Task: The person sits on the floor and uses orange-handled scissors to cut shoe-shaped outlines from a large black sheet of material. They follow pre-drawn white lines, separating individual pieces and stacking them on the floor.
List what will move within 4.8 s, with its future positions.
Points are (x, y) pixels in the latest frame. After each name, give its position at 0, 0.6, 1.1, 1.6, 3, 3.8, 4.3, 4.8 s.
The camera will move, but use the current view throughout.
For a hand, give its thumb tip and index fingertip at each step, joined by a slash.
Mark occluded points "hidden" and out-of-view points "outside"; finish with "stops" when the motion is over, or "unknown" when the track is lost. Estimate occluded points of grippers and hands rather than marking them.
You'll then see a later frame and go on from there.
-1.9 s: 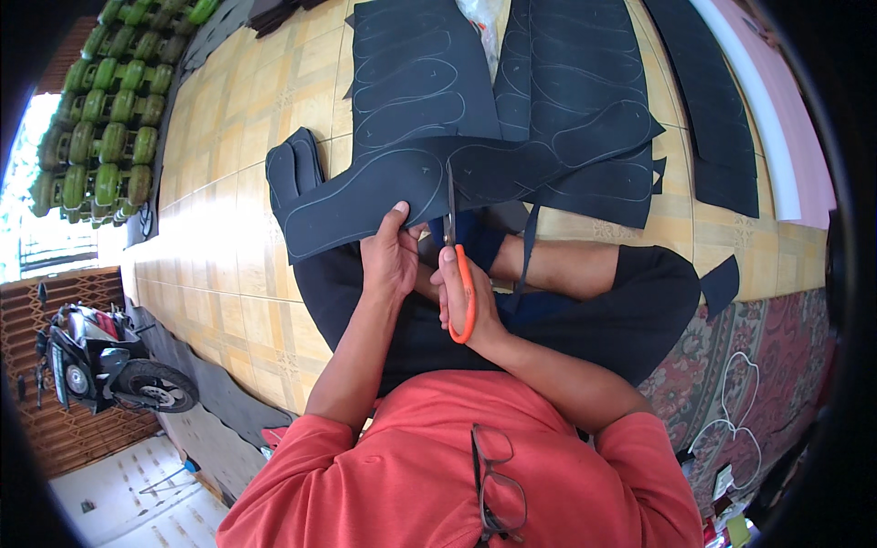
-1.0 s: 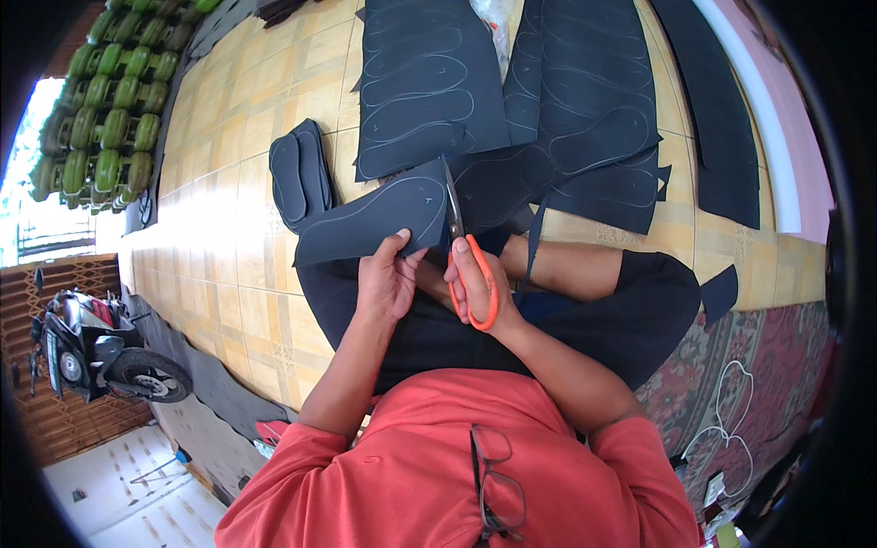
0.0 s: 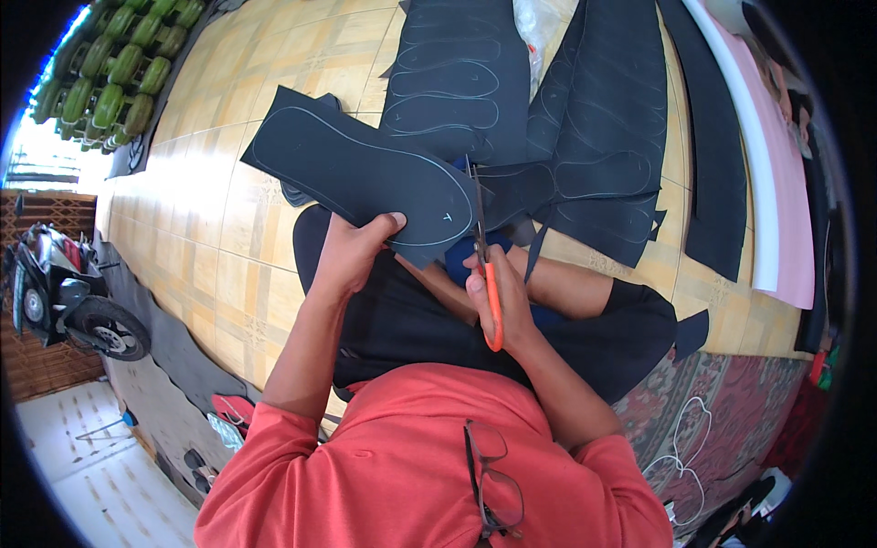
orange-handled scissors: (486, 260) (489, 267) (491, 269) (489, 267) (505, 228) (495, 250) (497, 249) (526, 230)
black shoe-shaped cutout: (363, 173) (376, 156) (400, 168) (416, 178) (460, 237) (447, 266) (411, 264) (386, 149)
left hand: (397, 215)/(389, 191) (397, 192)/(397, 174) (412, 201)/(417, 193) (417, 216)/(424, 203) (444, 206)/(450, 187) (439, 179)/(445, 182) (440, 198)/(441, 198) (348, 113)/(337, 105)
right hand: (464, 275)/(479, 270) (475, 276)/(480, 286) (477, 279)/(485, 295) (483, 277)/(483, 295) (478, 272)/(475, 264) (476, 257)/(484, 264) (493, 257)/(490, 274) (526, 237)/(505, 261)

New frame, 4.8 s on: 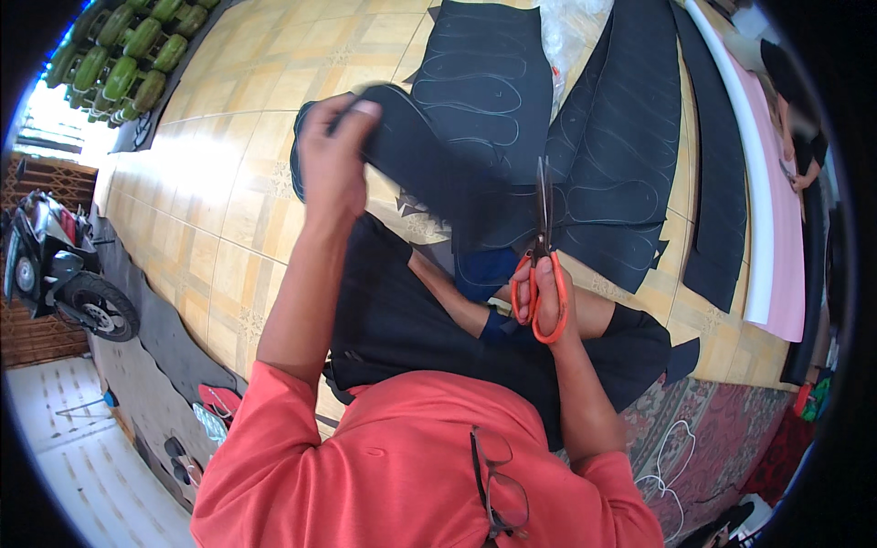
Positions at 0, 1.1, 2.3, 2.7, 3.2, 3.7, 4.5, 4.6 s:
orange-handled scissors: (543, 251) (508, 256) (513, 258) (514, 263) (517, 263) (535, 251) (551, 249) (554, 248)
black shoe-shaped cutout: (418, 158) (450, 178) (455, 230) (451, 239) (442, 263) (420, 234) (336, 138) (336, 138)
left hand: (385, 117)/(372, 106) (480, 209)/(465, 172) (445, 194)/(445, 177) (446, 198)/(449, 180) (453, 218)/(461, 204) (421, 188)/(424, 176) (381, 160)/(355, 151) (396, 160)/(373, 155)
right hand: (543, 258)/(519, 279) (501, 268)/(488, 285) (494, 270)/(504, 262) (496, 277)/(510, 290) (509, 275)/(505, 285) (525, 264)/(514, 277) (548, 255)/(527, 267) (553, 253)/(531, 265)

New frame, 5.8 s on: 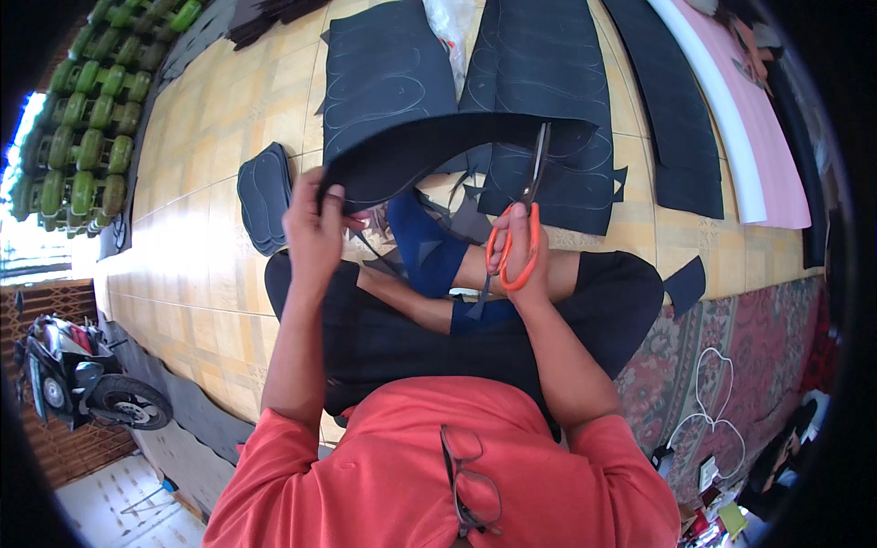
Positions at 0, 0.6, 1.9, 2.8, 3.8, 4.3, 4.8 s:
orange-handled scissors: (525, 208) (424, 251) (429, 258) (430, 252) (429, 259) (430, 268) (431, 269)
black strip with shoe outlines: (445, 137) (370, 183) (431, 191) (427, 220) stops
black shoe-shaped cutout: hidden hidden (364, 204) (361, 211) (325, 205) (325, 186) (341, 194)
left hand: (339, 188)/(335, 170) (272, 239)/(268, 228) (389, 207)/(378, 192) (384, 216)/(377, 201) (359, 232)/(351, 211) (351, 229)/(324, 183) (364, 242)/(348, 193)
right hand: (521, 205)/(498, 227) (425, 241)/(414, 279) (417, 265)/(424, 274) (429, 257)/(424, 284) (416, 277)/(427, 278) (421, 283)/(436, 295) (423, 285)/(430, 294)

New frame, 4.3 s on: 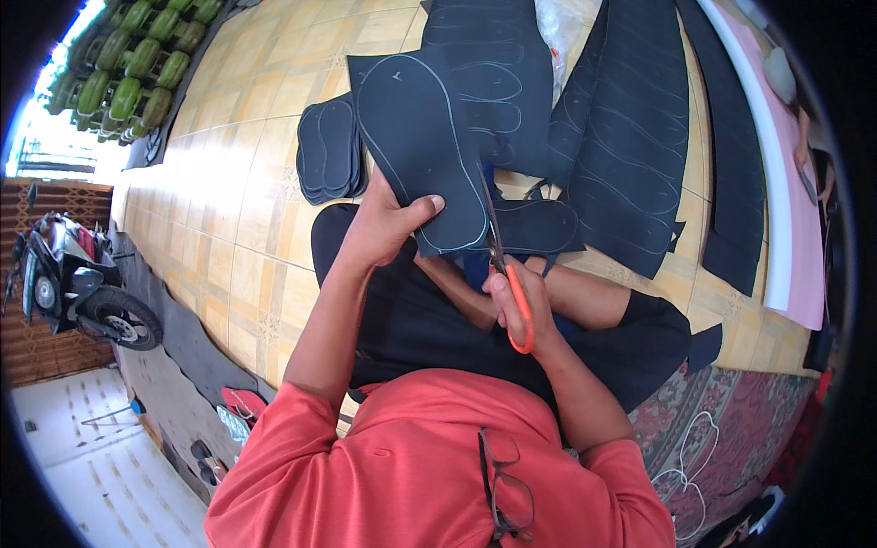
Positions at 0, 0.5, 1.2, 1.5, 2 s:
orange-handled scissors: (502, 264) (500, 266) (515, 293) (521, 311) (519, 258)
black shoe-shaped cutout: (421, 151) (435, 164) (455, 193) (464, 211) (460, 230)
left hand: (438, 203)/(417, 147) (449, 220)/(440, 166) (445, 183)/(434, 147) (457, 203)/(439, 157) (453, 219)/(441, 174)
right hand: (490, 277)/(498, 292) (491, 280)/(490, 289) (497, 282)/(489, 273) (495, 271)/(492, 262) (501, 263)/(496, 271)

